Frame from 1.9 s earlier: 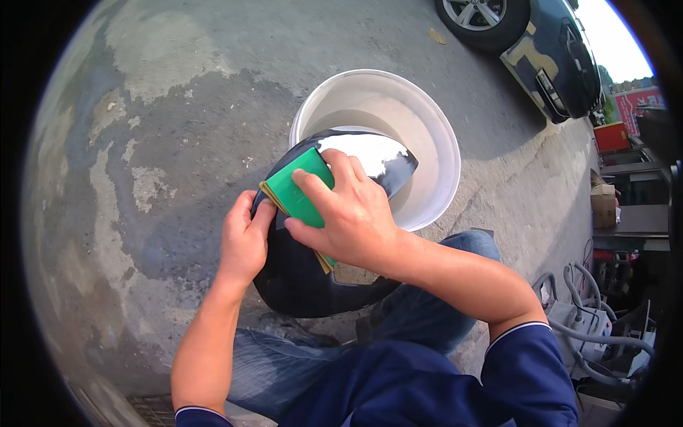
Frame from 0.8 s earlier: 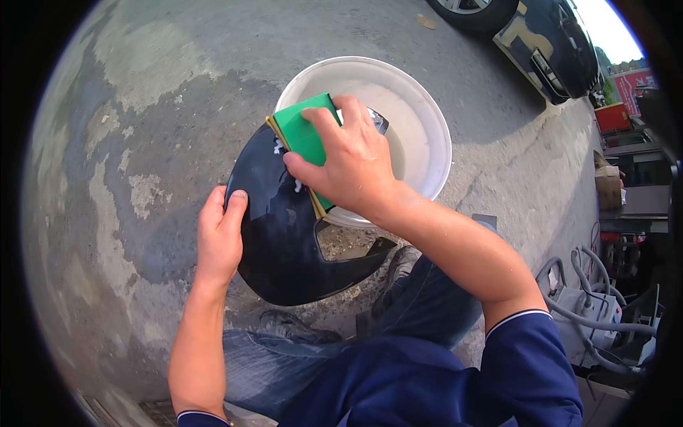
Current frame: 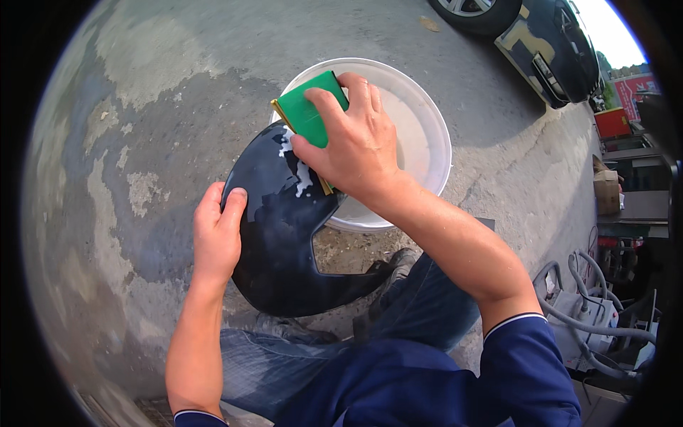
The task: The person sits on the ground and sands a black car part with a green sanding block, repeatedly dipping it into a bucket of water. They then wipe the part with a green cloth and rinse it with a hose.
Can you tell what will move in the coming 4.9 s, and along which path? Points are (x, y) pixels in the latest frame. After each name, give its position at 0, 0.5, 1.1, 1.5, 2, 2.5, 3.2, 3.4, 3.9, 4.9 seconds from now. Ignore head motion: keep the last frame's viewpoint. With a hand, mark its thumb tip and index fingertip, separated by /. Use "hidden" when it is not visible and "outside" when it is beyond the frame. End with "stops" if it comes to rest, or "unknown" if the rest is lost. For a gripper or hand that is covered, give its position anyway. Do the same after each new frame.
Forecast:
black side mirror cover: (290, 211) (290, 209) (283, 187) (271, 180) (279, 176) (297, 171) (301, 173) (308, 168) (288, 177) (270, 191)
green sanding block: (318, 120) (294, 150) (398, 119) (385, 162) (370, 69) (398, 124) (395, 122) (399, 125) (390, 151) (389, 124)
black sandpaper sheet: hidden hidden hidden hidden hidden (397, 139) (391, 137) (395, 139) (381, 172) (382, 132)
left hand: (238, 186)/(245, 196) (241, 189)/(247, 192) (219, 184)/(224, 190) (193, 194)/(197, 201) (197, 183)/(197, 191) (219, 158)/(216, 146) (296, 195)/(296, 222) (289, 195)/(301, 213) (232, 170)/(234, 162) (219, 177)/(224, 164)
right hand: (301, 139)/(315, 99) (280, 166)/(294, 124) (382, 119)/(398, 91) (367, 162)/(369, 139) (387, 91)/(358, 49) (398, 125)/(374, 81) (396, 117)/(376, 99) (399, 118)/(378, 99) (394, 142)/(354, 119) (388, 103)/(370, 115)

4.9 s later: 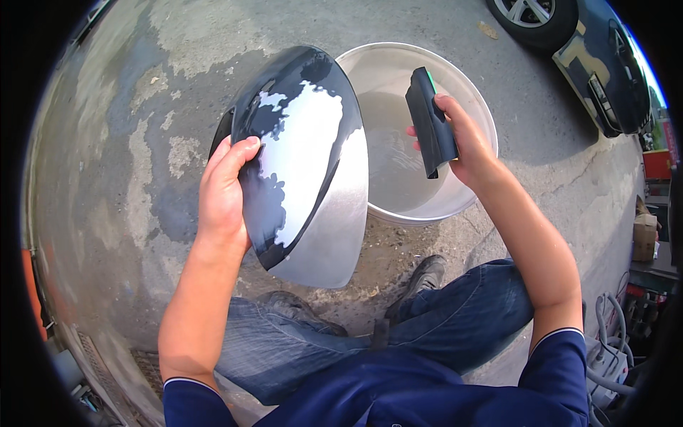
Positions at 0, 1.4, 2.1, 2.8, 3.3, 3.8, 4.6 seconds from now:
black side mirror cover: (301, 165) (267, 151) (265, 189) (246, 184) stops
green sanding block: (435, 117) (412, 133) (410, 134) (389, 140) (362, 147) (375, 134) (407, 129)
black sandpaper sheet: (428, 125) (405, 138) (402, 143) (377, 139) (343, 147) (357, 126) (347, 124)
left hand: (250, 142)/(258, 131) (233, 135)/(236, 135) (279, 197)/(273, 201) (382, 188)/(362, 129) (384, 210)/(349, 122) (383, 213)/(376, 133) (348, 141)/(341, 127)
right hand: (436, 95)/(418, 106) (404, 120)/(410, 110) (404, 126)/(410, 109) (381, 132)/(388, 98) (363, 141)/(384, 96) (378, 117)/(390, 91) (434, 91)/(376, 98)

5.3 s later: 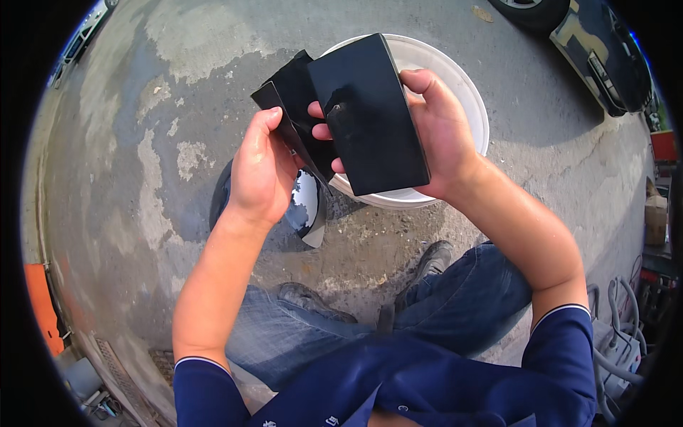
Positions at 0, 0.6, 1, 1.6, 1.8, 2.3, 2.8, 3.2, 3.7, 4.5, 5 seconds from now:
black side mirror cover: (293, 203) (293, 203) (293, 203) (293, 203) (293, 203) (293, 203) (293, 203) (285, 188) (276, 56) (296, 104) (290, 96)
green sanding block: (370, 115) (335, 124) (338, 119) (340, 124) (336, 123) (311, 127) (349, 85) (367, 87) (388, 122) (371, 125) (342, 142)
black sandpaper sheet: (293, 112) (316, 148) (319, 145) (313, 150) (309, 146) (286, 147) (330, 87) (351, 90) (382, 134) (354, 137) hidden
left hand: (273, 107)/(311, 101) (277, 119)/(317, 82) (300, 133)/(327, 91) (295, 142)/(308, 83) (293, 138)/(304, 83) (266, 142)/(302, 106) (244, 149)/(242, 156) (288, 191)/(286, 193) (235, 146)/(243, 133) (300, 127)/(313, 128) (292, 116)/(307, 119)
right hand: (395, 69)/(324, 86) (326, 154)/(344, 72) (327, 157)/(348, 69) (332, 168)/(350, 75) (327, 172)/(346, 75) (307, 184)/(307, 90) (344, 110)/(352, 68) (364, 104)/(375, 73) (376, 123)/(388, 95) (358, 144)/(366, 88) (334, 147)/(336, 101)

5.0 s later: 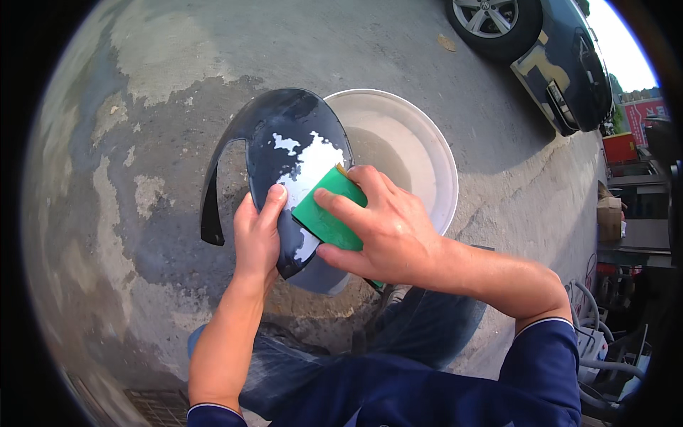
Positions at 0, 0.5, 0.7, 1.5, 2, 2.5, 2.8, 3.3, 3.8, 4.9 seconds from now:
black side mirror cover: (293, 181) (320, 188) (323, 188) (344, 181) (355, 186) (360, 189) (372, 191) (389, 202) (373, 198) (404, 198)
green sanding block: (336, 219) (356, 150) (335, 177) (331, 149) (332, 139) (329, 173) (335, 141) (350, 113) (330, 211) (371, 210)
left hand: (278, 181)/(290, 180) (279, 188)/(289, 184) (277, 190)/(287, 182) (275, 191)/(286, 183) (283, 192)/(292, 185) (277, 190)/(287, 180) (281, 194)/(290, 183) (289, 195)/(298, 187) (283, 192)/(293, 184) (281, 195)/(290, 185)
right hand: (327, 223)/(330, 176) (332, 176)/(345, 136) (326, 185)/(335, 144) (315, 167)/(331, 129) (319, 145)/(333, 107) (317, 191)/(324, 144) (312, 173)/(321, 129) (327, 124)/(341, 88) (326, 217)/(325, 166) (355, 241)/(360, 192)

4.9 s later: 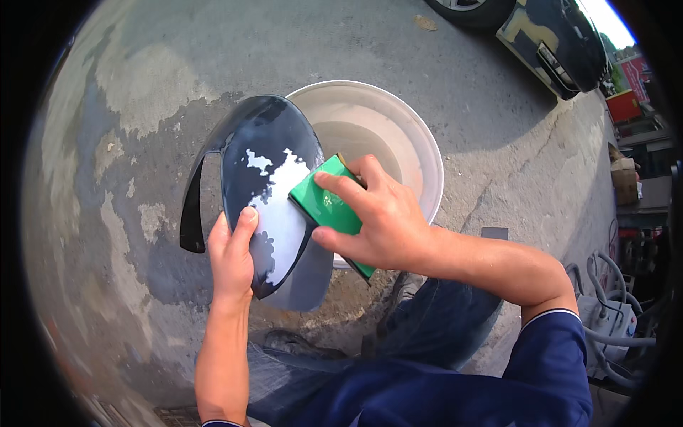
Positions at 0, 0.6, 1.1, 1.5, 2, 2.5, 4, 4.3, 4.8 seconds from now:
green sanding block: (336, 208) (316, 229) (324, 200) (335, 199) (327, 213) (318, 236) (300, 225) (299, 191) (319, 177)
left hand: (248, 206)/(260, 194) (244, 204)/(256, 195) (245, 208)/(255, 196) (245, 207)/(257, 196) (245, 207)/(257, 196) (243, 203)/(255, 196) (244, 192)/(253, 188) (255, 196)/(266, 189) (261, 202)/(265, 223)
right hand: (325, 243)/(320, 192) (313, 236)/(308, 186) (311, 229)/(308, 176) (328, 212)/(323, 165) (327, 220)/(318, 176) (319, 253)/(306, 208) (293, 235)/(289, 184) (287, 214)/(290, 160) (300, 198)/(325, 118)

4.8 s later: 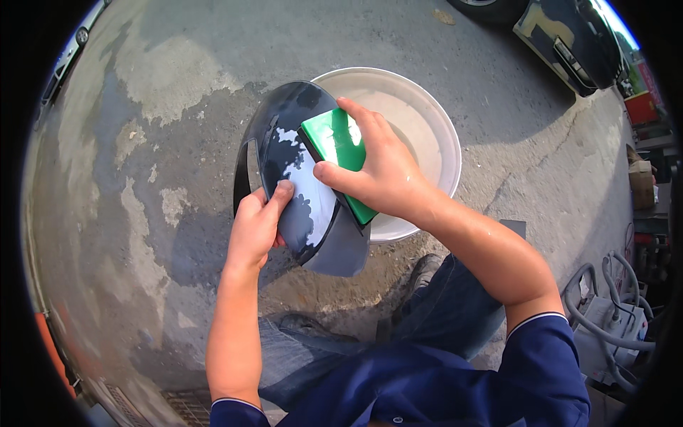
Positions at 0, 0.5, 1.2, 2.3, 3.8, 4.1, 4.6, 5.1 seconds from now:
black side mirror cover: (304, 179) (308, 175) (310, 171) (302, 181) (291, 177) (292, 176) (253, 182) (232, 188)
green sanding block: (341, 155) (346, 149) (354, 149) (397, 166) (340, 174) (349, 160) (279, 237) (266, 244)
left hand: (285, 179)/(287, 200) (285, 180)/(273, 206) outside (275, 193)/(278, 186) (270, 172)/(271, 168) (262, 179)/(275, 172) (219, 206)/(255, 183) (202, 217)/(241, 192)
right hand: (324, 173)/(347, 100) (320, 153)/(346, 95) (326, 155)/(352, 95) (378, 175)/(383, 134) (337, 211)/(327, 151) (336, 175)/(343, 121) (289, 273)/(258, 223) (280, 283)/(243, 230)

